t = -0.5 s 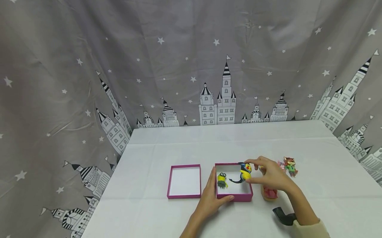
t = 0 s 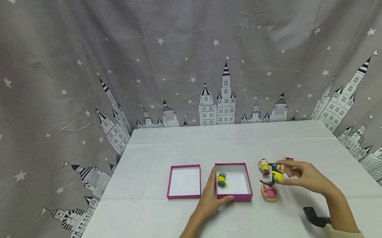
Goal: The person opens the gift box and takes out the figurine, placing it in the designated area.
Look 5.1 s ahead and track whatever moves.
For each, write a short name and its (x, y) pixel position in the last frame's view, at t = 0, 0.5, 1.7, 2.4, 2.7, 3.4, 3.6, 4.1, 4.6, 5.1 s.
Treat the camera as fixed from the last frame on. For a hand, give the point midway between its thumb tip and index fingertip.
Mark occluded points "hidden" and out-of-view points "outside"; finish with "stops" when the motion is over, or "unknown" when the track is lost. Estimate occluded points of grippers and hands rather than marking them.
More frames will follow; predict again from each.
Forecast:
blue and yellow bird figurine with long tail: (276, 174) (295, 187) stops
yellow and green minion figurine: (222, 180) (222, 180) (222, 180) (222, 180) (222, 180) (222, 180) (222, 180) (222, 179) (224, 178) (240, 171)
right hand: (270, 172) (288, 184) (287, 183) (288, 183) (281, 172) (221, 172) (215, 175) (216, 179) (217, 178) (234, 170)

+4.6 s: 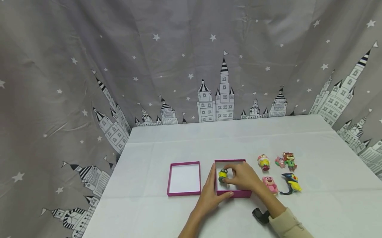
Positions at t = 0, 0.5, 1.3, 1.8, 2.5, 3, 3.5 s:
yellow and green minion figurine: (223, 175) (239, 168) (301, 168) (306, 178) (304, 182) stops
right hand: (216, 175) (234, 167) (296, 167) (300, 176) (298, 180) stops

